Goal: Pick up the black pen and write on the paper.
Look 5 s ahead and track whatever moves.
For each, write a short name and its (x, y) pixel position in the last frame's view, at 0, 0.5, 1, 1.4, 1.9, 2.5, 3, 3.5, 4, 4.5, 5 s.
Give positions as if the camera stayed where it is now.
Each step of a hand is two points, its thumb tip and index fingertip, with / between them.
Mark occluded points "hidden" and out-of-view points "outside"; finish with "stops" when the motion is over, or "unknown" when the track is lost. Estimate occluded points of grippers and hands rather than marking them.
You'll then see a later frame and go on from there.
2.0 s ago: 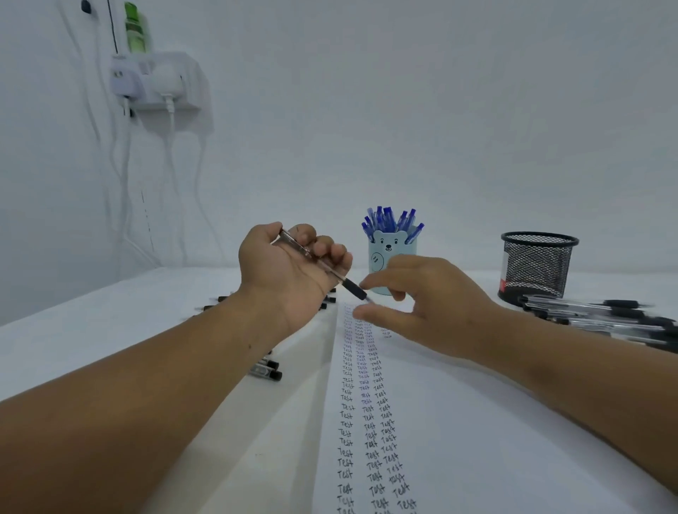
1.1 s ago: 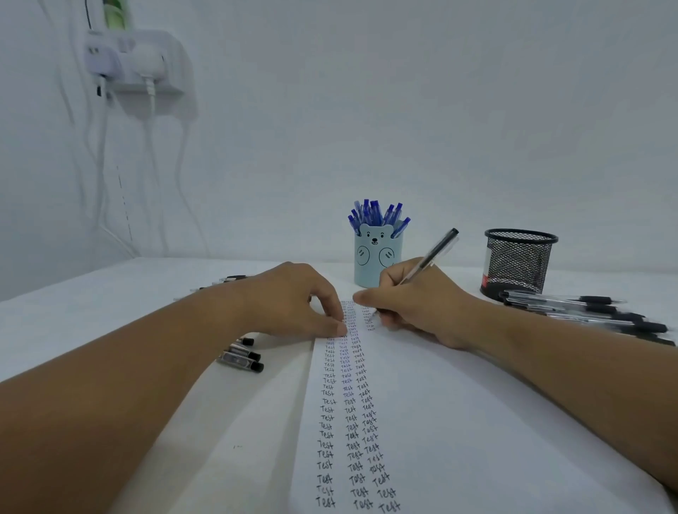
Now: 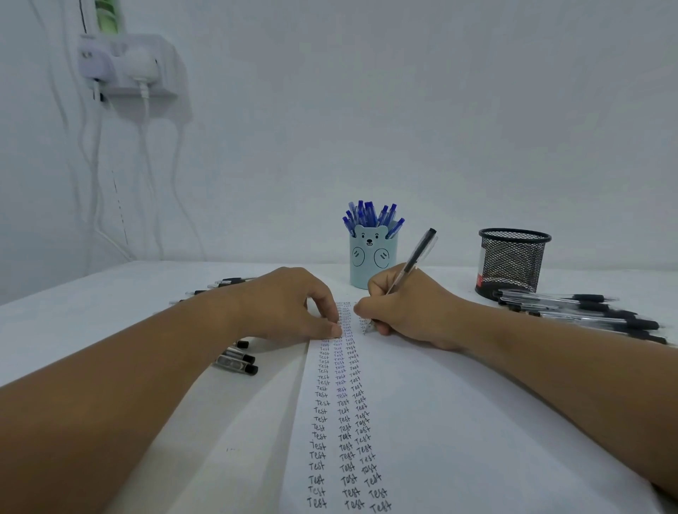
black retractable pen with clear barrel: (403, 278) (402, 277) (404, 277) (405, 275) (432, 256) (420, 246) (525, 277) hidden hidden hidden hidden
black retractable pen with clear barrel: hidden hidden hidden hidden hidden hidden hidden hidden (201, 336) (224, 317) (261, 231)
left hand: (343, 330)/(337, 322) (344, 329)/(337, 321) (344, 329)/(338, 322) (344, 328)/(338, 321) (344, 329)/(338, 321) (344, 330)/(336, 322) (350, 332)/(343, 323) (349, 327)/(346, 318) (232, 348)/(244, 331) (259, 329)/(259, 320) (242, 175)/(251, 207)
right hand: (361, 308)/(387, 310) (363, 310)/(388, 308) (365, 308)/(389, 310) (365, 305)/(391, 305) (383, 247)/(398, 288) (409, 226)/(395, 251) (516, 286)/(515, 272) (510, 254)/(505, 260) (355, 314)/(357, 319) stops

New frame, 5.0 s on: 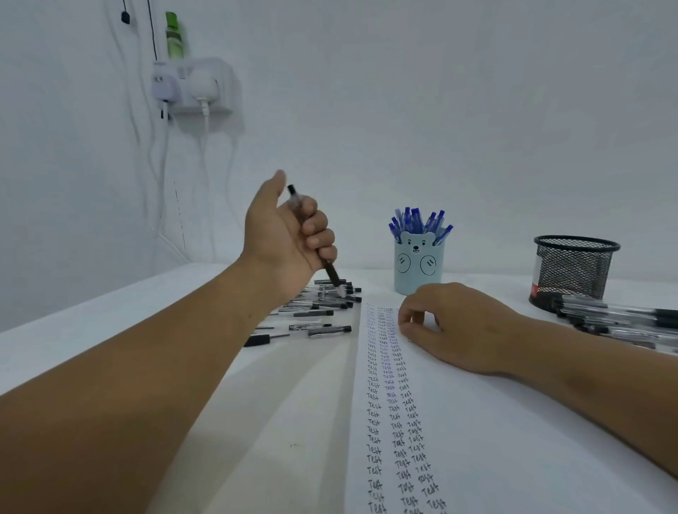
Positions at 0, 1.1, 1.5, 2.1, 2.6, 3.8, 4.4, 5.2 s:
black retractable pen with clear barrel: (315, 237) (480, 276) (452, 285) (448, 287) (450, 286) (452, 284) (470, 270) (443, 261)
left hand: (298, 184)/(307, 215) (396, 329)/(391, 317) (398, 347)/(390, 325) (397, 347)/(389, 325) (395, 346)/(389, 325) stops
right hand: (402, 322)/(401, 327) (412, 294)/(432, 300) (402, 319)/(434, 319) (403, 320)/(433, 321) (409, 318)/(436, 318) (414, 316)/(437, 316) (412, 273)/(436, 305) (437, 248)/(439, 274)

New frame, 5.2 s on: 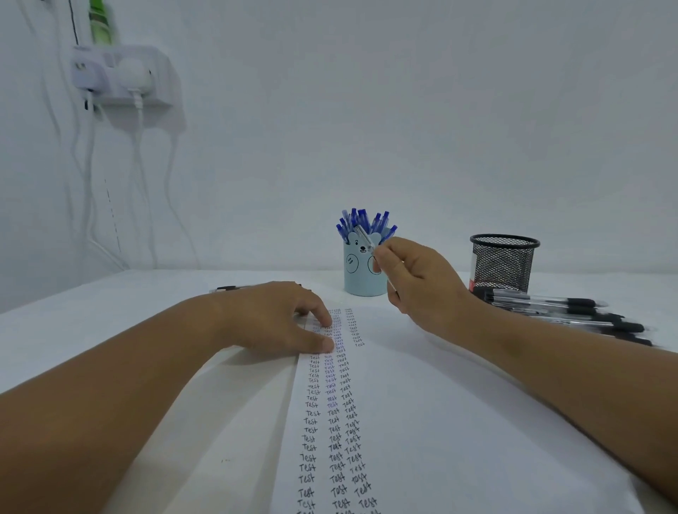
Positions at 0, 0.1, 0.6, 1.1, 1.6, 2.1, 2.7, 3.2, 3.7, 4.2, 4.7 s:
black retractable pen with clear barrel: (383, 261) (385, 261) (488, 284) (598, 345) hidden hidden hidden hidden hidden hidden hidden
black retractable pen with clear barrel: hidden hidden hidden hidden hidden (227, 321) (240, 238) (277, 261) (392, 255) (386, 283) (382, 286)
left hand: (337, 345)/(334, 325) (336, 345)/(333, 325) (354, 334)/(335, 326) (350, 329)/(345, 319) (268, 336)/(273, 316) (261, 339)/(259, 327) (231, 200)/(239, 208) (245, 217)/(251, 239) (324, 240)/(336, 270) (330, 342)/(328, 323) (330, 344)/(327, 323)
right hand: (380, 248)/(382, 274) (377, 250)/(380, 277) (477, 294)/(493, 287) (546, 301)/(517, 285) (343, 328)/(338, 335) (339, 327)/(335, 334) (338, 327)/(335, 333) (329, 300)/(331, 288) (362, 293)/(368, 295) (345, 322)/(372, 325) (346, 327)/(369, 329)

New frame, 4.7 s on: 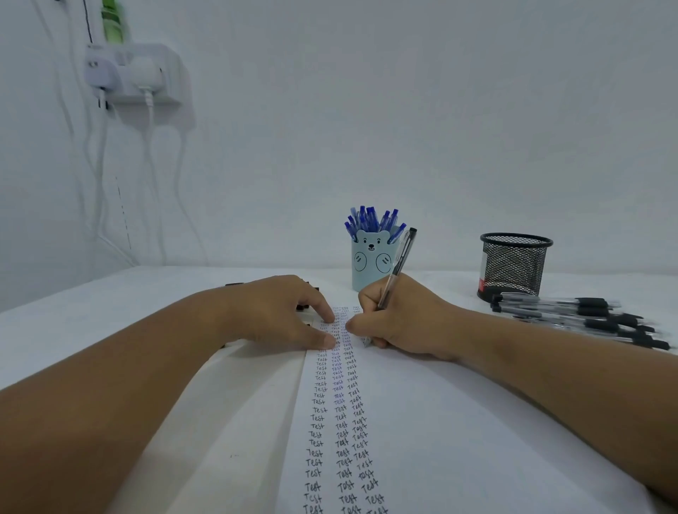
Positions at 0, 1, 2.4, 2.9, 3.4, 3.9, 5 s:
black retractable pen with clear barrel: (391, 284) (393, 281) (410, 270) (416, 247) (397, 258) (544, 282) hidden
left hand: (338, 342)/(335, 321) (336, 340)/(336, 319) (336, 340)/(335, 321) (337, 340)/(336, 320) (334, 339)/(337, 321) (351, 321)/(363, 304) (315, 303)/(333, 305)
right hand: (353, 325)/(377, 327) (358, 322)/(383, 321) (356, 261)/(383, 311) (409, 232)/(402, 256) (386, 257)/(407, 277) (526, 278)/(521, 269) (406, 303)/(392, 299)

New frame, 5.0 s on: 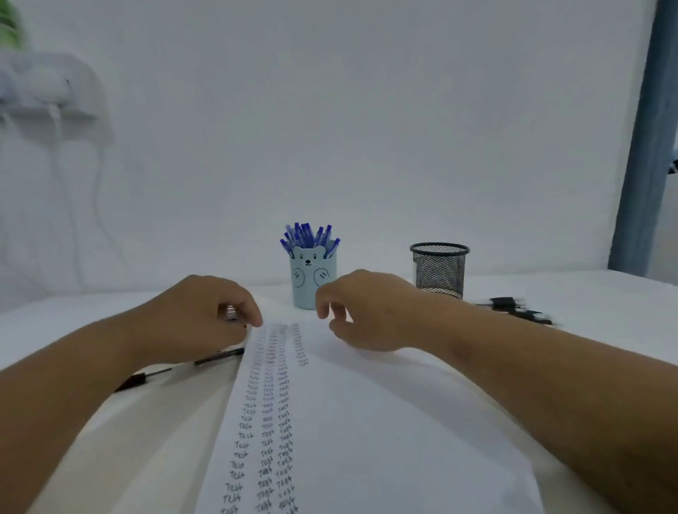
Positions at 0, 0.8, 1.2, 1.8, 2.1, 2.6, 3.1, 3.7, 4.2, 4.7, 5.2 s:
black retractable pen with clear barrel: (178, 367) (171, 368) (185, 288) (207, 284) (231, 287) (327, 280) (326, 298) (317, 305) stops
left hand: (243, 326)/(261, 327) (230, 352)/(227, 345) (196, 246)/(205, 255) (168, 244)/(173, 256) (189, 241)/(192, 259) (248, 244)/(263, 271) (269, 364)/(271, 348) stops
right hand: (335, 318)/(323, 315) (290, 341)/(286, 347) (291, 342)/(287, 346) (291, 342)/(287, 346) (270, 324)/(276, 302) (311, 309)/(318, 317) (266, 341)/(303, 338) (281, 354)/(299, 353) (283, 352)/(302, 349) stops

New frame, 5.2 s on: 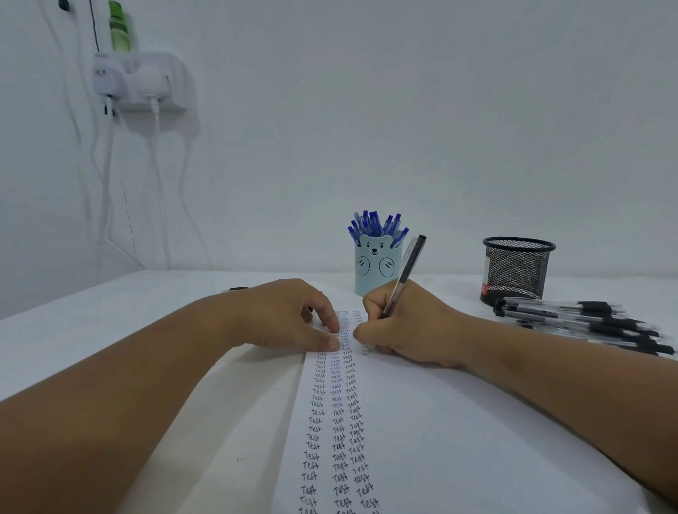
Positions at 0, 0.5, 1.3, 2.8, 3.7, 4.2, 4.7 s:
black retractable pen with clear barrel: (398, 289) (399, 288) (408, 281) (472, 288) hidden hidden hidden
left hand: (346, 346)/(341, 331) (346, 345)/(341, 332) (344, 344)/(340, 332) (372, 308)/(361, 322) (366, 321)/(366, 319) (283, 323)/(283, 309) (286, 297)/(278, 301)
right hand: (360, 333)/(381, 335) (363, 331)/(385, 330) (354, 281)/(385, 315) (451, 291)/(443, 288) (440, 283)/(418, 282) (359, 325)/(360, 328) (358, 325)/(357, 328)

